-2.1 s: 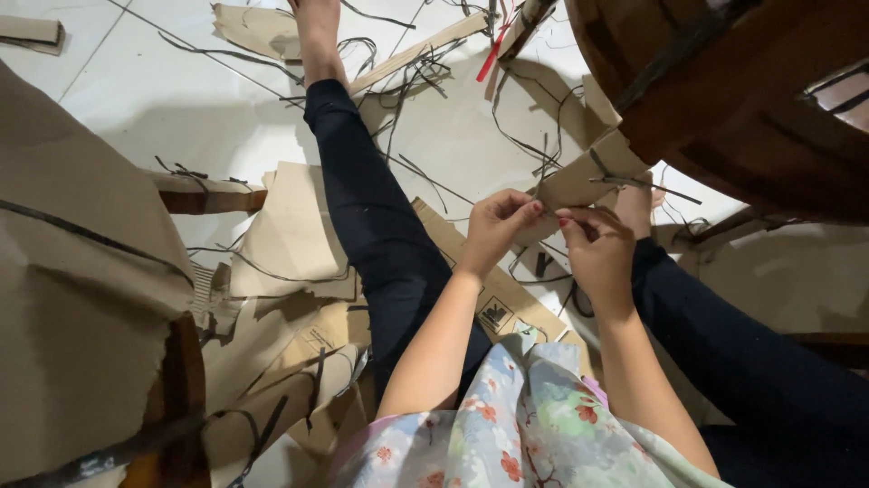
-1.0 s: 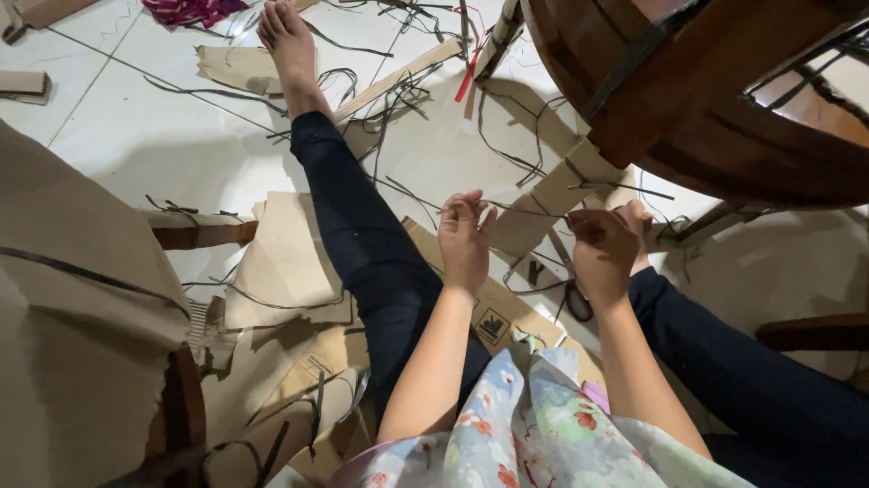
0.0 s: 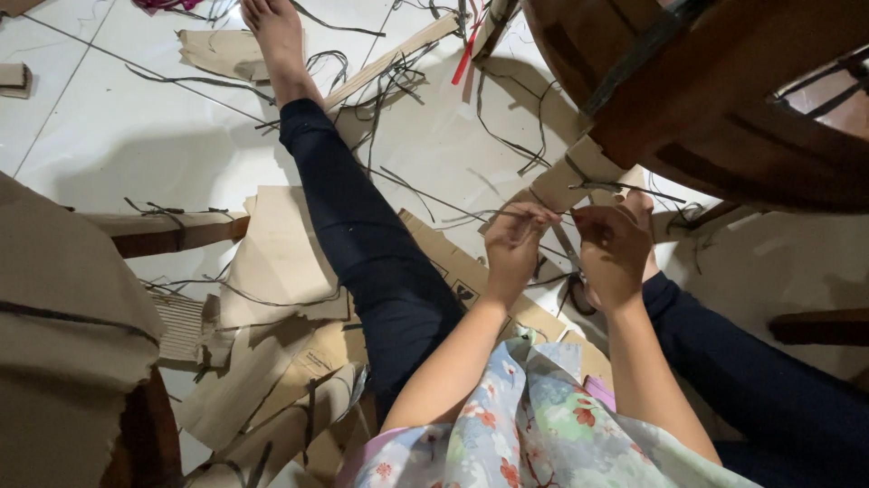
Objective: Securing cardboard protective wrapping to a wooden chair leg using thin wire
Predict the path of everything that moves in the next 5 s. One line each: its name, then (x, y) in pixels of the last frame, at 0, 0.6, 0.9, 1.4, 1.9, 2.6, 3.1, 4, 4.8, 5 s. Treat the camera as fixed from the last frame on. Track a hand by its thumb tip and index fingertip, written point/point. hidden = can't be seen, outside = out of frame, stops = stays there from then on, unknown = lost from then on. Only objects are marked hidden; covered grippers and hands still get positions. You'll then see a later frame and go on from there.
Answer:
thin black wire tie: (559, 213) (552, 219) (548, 215) (554, 209) (552, 210) (551, 209) (547, 206) (545, 204) (538, 201) (536, 200)
left hand: (547, 214)/(546, 218) (553, 216)/(555, 213) (553, 225)/(556, 219) (554, 220)/(552, 213) (548, 212)/(548, 213) (550, 210)/(546, 212) (546, 206)/(543, 206) (550, 217)/(542, 193) (543, 225)/(524, 189) (544, 225)/(526, 191)
right hand: (586, 215)/(575, 213) (554, 229)/(555, 236) (549, 222)/(549, 222) (561, 213)/(563, 214) (564, 215)/(562, 217) (565, 215)/(563, 225) (566, 219)/(561, 215) (559, 218)/(550, 215) (553, 215)/(554, 211) (552, 209)/(545, 209)

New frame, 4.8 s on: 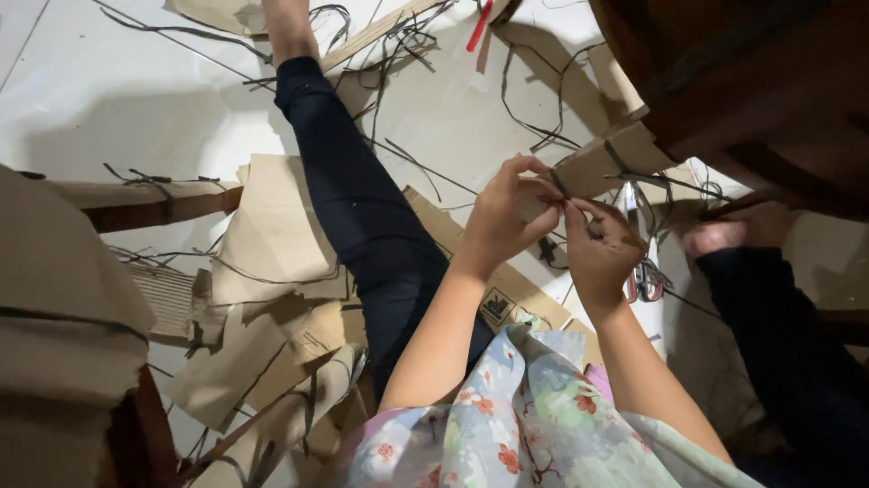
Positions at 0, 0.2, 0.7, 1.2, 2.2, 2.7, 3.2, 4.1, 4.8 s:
left hand: (562, 212)/(547, 173) (564, 212)/(548, 175) (565, 206)/(538, 157) (565, 210)/(531, 145) (540, 192)/(521, 177) (572, 200)/(574, 194) (560, 196)/(564, 196) (572, 201)/(562, 197) (565, 210)/(571, 203)
right hand: (574, 202)/(575, 198) (575, 197)/(568, 196) (573, 205)/(572, 204) (579, 207)/(575, 202) (592, 210)/(591, 202) (579, 213)/(583, 203) (586, 202)/(595, 204) (601, 216)/(597, 216) (564, 210)/(563, 205)

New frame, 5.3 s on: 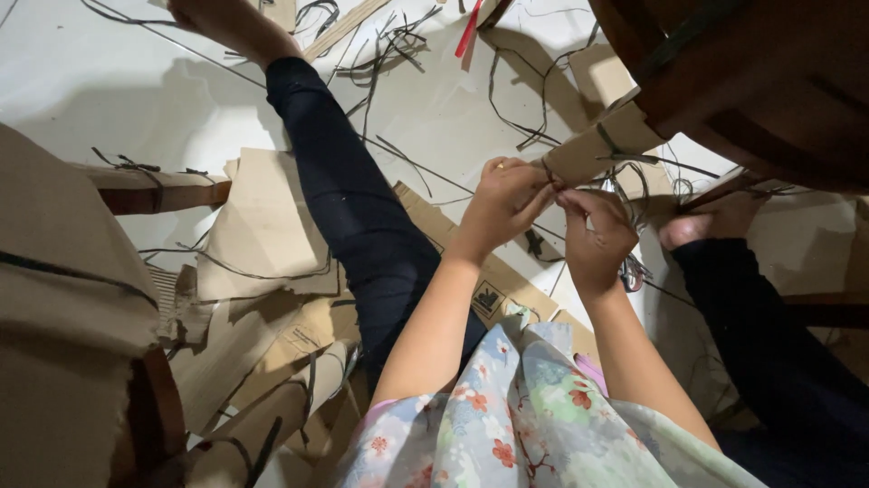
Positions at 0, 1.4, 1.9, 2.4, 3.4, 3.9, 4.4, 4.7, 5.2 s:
thin black wire tie: hidden hidden hidden hidden (549, 260) (557, 271) (570, 240) (577, 226) (573, 199)
left hand: (558, 190)/(552, 188) (552, 198)/(526, 150) (556, 201)/(529, 154) (540, 185)/(515, 165) (524, 284)/(527, 275) (553, 270)/(553, 273) (513, 221)/(489, 195) (528, 217)/(501, 170) (541, 210)/(508, 174)
right hand: (560, 191)/(561, 193) (567, 194)/(564, 195) (561, 196)/(562, 196) (579, 192)/(579, 189) (561, 269)/(570, 250) (565, 276)/(563, 269) (597, 257)/(596, 253) (612, 251)/(612, 249) (600, 223)/(592, 214)

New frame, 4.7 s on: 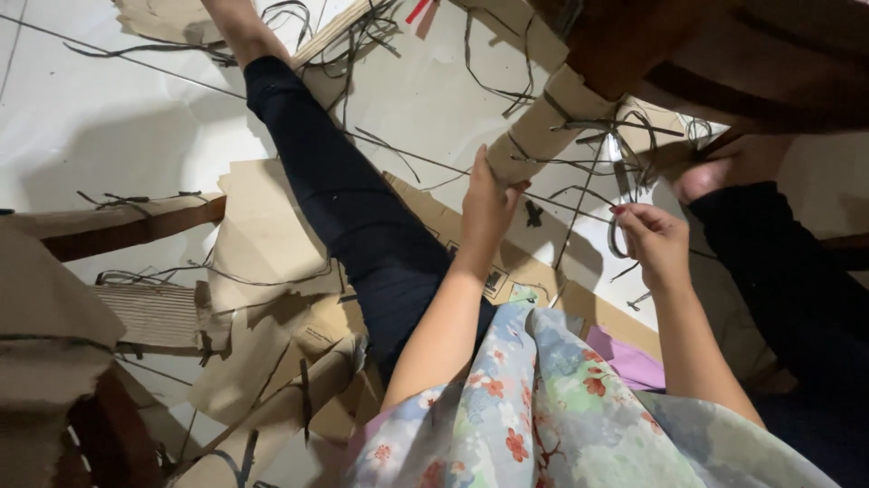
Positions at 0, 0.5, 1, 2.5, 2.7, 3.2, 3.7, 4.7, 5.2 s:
thin black wire tie: (577, 190) (569, 162) (546, 184) (466, 162) (470, 173) (501, 195) (508, 190) (503, 190) (501, 187)
left hand: (518, 189)/(483, 144) (532, 180)/(493, 147) (526, 182)/(487, 150) (472, 158)/(484, 148) (479, 172)/(489, 169) (500, 207)/(504, 205) (509, 193)/(508, 190) (505, 200)/(518, 193) (507, 199)/(510, 200)
right hand: (618, 213)/(617, 210) (600, 184)/(591, 176) (572, 161)/(567, 171) (500, 181)/(515, 164) (499, 184)/(516, 164) (532, 195)/(523, 185) (534, 224)/(523, 223) (505, 205)/(507, 207) (510, 203)/(509, 193)

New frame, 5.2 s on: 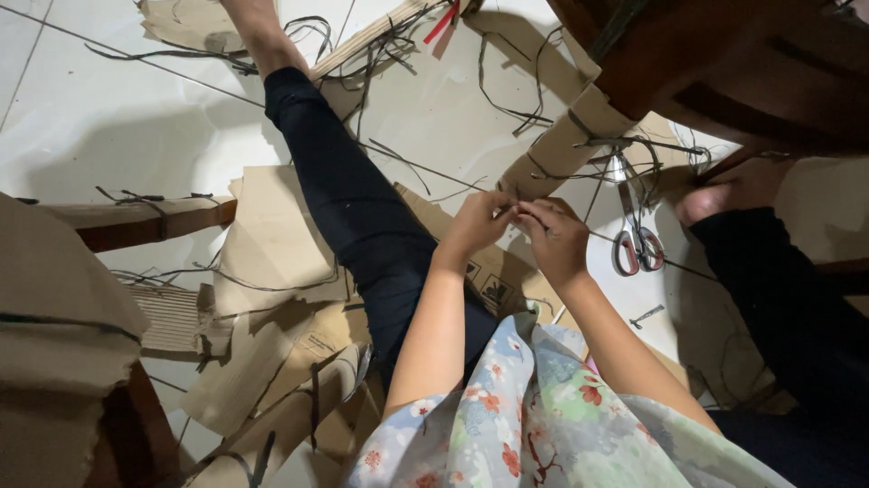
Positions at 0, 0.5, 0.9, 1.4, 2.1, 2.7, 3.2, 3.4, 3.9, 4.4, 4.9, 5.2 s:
thin black wire tie: (513, 198) (515, 199) (515, 196) (515, 193) (503, 170) (519, 153) (535, 209) (522, 226) (521, 203) (516, 200) stops
left hand: (518, 210)/(521, 212) (514, 200)/(518, 201) (509, 207)/(516, 209) (514, 196)/(512, 191) (518, 201)/(517, 197) (497, 194)/(500, 168) (503, 193)/(499, 196) (507, 208)/(498, 206) (527, 225)/(526, 222) (519, 217)/(533, 210) (517, 213)/(527, 210) (515, 212)/(522, 209)
right hand: (523, 213)/(521, 204) (532, 210)/(524, 204) (521, 216)/(520, 205) (532, 213)/(515, 207) (522, 215)/(518, 212) (567, 183)/(579, 161) (574, 205)/(563, 207) (554, 245)/(554, 243) (522, 229)/(523, 230) (524, 231)/(531, 237) (526, 213)/(522, 215) (535, 206)/(525, 208)

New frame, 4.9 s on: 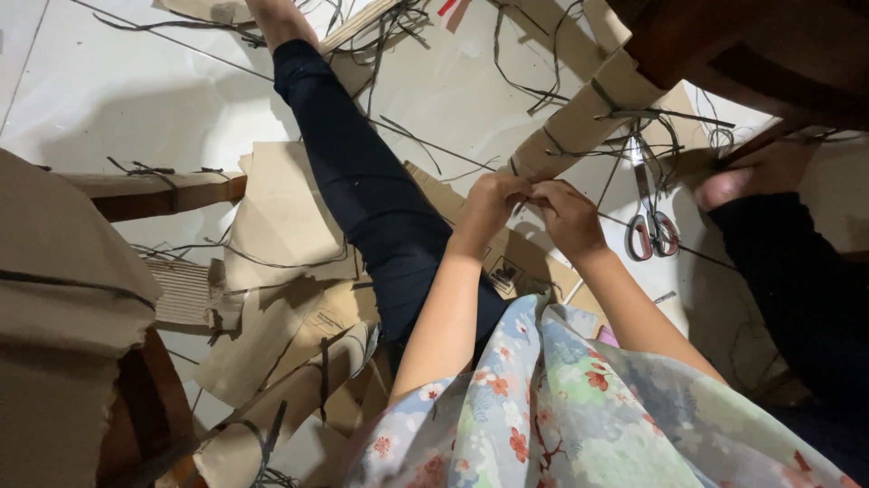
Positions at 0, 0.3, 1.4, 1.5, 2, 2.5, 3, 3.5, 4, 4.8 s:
left hand: (527, 193)/(537, 190) (525, 192)/(532, 189) (514, 196)/(519, 198) (512, 194)/(517, 204) (504, 187)/(515, 195) (504, 173)/(514, 177) (537, 174)/(538, 180) (536, 186)/(545, 179) (530, 184)/(540, 180) (515, 183)/(520, 175)
right hand: (536, 194)/(532, 195) (545, 186)/(536, 188) (537, 201)/(532, 195) (538, 198)/(540, 197) (511, 202)/(513, 208) (550, 208)/(542, 198) (543, 201)/(542, 201) (531, 195)/(534, 199) (537, 190)/(531, 184) (546, 186)/(539, 184)

